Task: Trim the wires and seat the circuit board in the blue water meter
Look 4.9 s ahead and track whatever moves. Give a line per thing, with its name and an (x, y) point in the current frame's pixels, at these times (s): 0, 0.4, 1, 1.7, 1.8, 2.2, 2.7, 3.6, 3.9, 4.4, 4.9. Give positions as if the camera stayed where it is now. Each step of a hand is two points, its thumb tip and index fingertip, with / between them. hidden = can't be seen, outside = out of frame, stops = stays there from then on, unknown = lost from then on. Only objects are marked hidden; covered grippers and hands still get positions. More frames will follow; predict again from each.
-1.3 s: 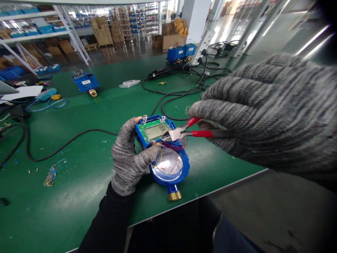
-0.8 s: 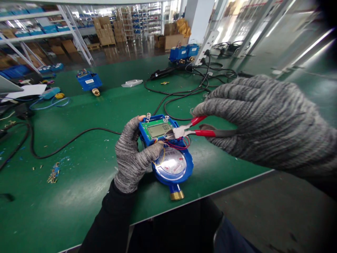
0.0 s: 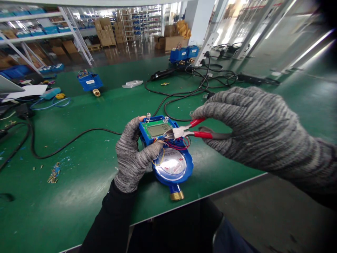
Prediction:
red-handled cutting pliers: (192, 131) (191, 131) (191, 130) (228, 105) (234, 105) (212, 120) (191, 130) (190, 131) (190, 131) (192, 130) (193, 130)
right hand: (199, 129)/(193, 116) (202, 126)/(197, 112) (201, 127)/(194, 116) (232, 106)/(228, 97) (231, 109)/(229, 98) (220, 119)/(214, 105) (204, 124)/(200, 108) (210, 111)/(192, 105) (209, 116)/(192, 107) unknown

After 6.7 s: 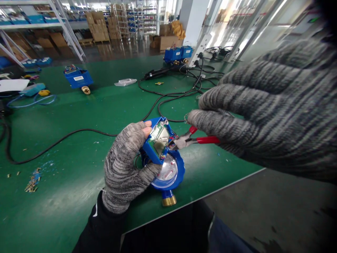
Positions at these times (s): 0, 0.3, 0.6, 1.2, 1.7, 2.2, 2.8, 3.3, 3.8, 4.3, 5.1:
red-handled cutting pliers: (191, 139) (187, 139) (184, 142) (187, 140) (205, 124) (193, 145) (192, 144) (193, 143) (182, 133) (168, 124) (171, 125)
left hand: (160, 158)/(152, 129) (161, 159)/(155, 130) (162, 161)/(159, 136) (158, 158)/(155, 135) (156, 151)/(139, 122) (154, 154)/(151, 127) (157, 157)/(155, 131) (156, 156)/(154, 132) (157, 155)/(152, 129) (156, 155)/(148, 130) (155, 145)/(134, 118)
right hand: (213, 127)/(190, 116) (227, 134)/(192, 122) (205, 128)/(186, 120) (210, 129)/(191, 120) (223, 124)/(209, 101) (204, 145)/(199, 132) (197, 146)/(194, 129) (204, 145)/(199, 127) (177, 141)/(180, 136) (162, 141)/(165, 128) (163, 136)/(165, 128)

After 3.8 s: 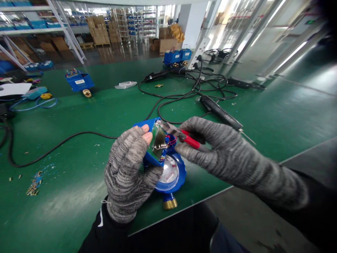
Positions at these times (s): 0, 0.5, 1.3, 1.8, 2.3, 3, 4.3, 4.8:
red-handled cutting pliers: (182, 136) (168, 127) (171, 128) (175, 136) (184, 157) (180, 157) (174, 153) (173, 155)
left hand: (158, 158)/(152, 133) (156, 158)/(149, 134) (155, 148)/(135, 122) (154, 151)/(136, 127) (152, 153)/(133, 128) (154, 155)/(135, 130) (144, 151)/(148, 133) (145, 148)/(149, 135)
right hand: (177, 144)/(180, 139) (162, 144)/(165, 131) (163, 139)/(165, 131) (169, 145)/(170, 132) (193, 162)/(190, 146) (192, 164)/(188, 142) (175, 159)/(177, 150) (178, 166)/(175, 153)

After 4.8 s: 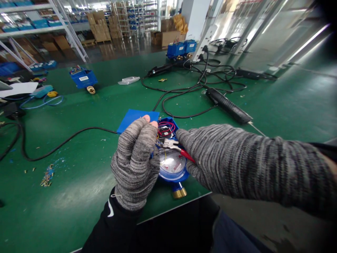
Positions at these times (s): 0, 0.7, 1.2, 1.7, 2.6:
red-handled cutting pliers: (179, 148) (179, 147) (195, 143) (213, 133) hidden
left hand: (151, 139)/(157, 125) (154, 140)/(152, 123) (154, 143)/(146, 119) (157, 141)/(141, 117) (160, 143)/(145, 118)
right hand: (185, 159)/(182, 146) (180, 157)/(177, 151) (194, 150)/(190, 145) (215, 139)/(215, 133) unknown

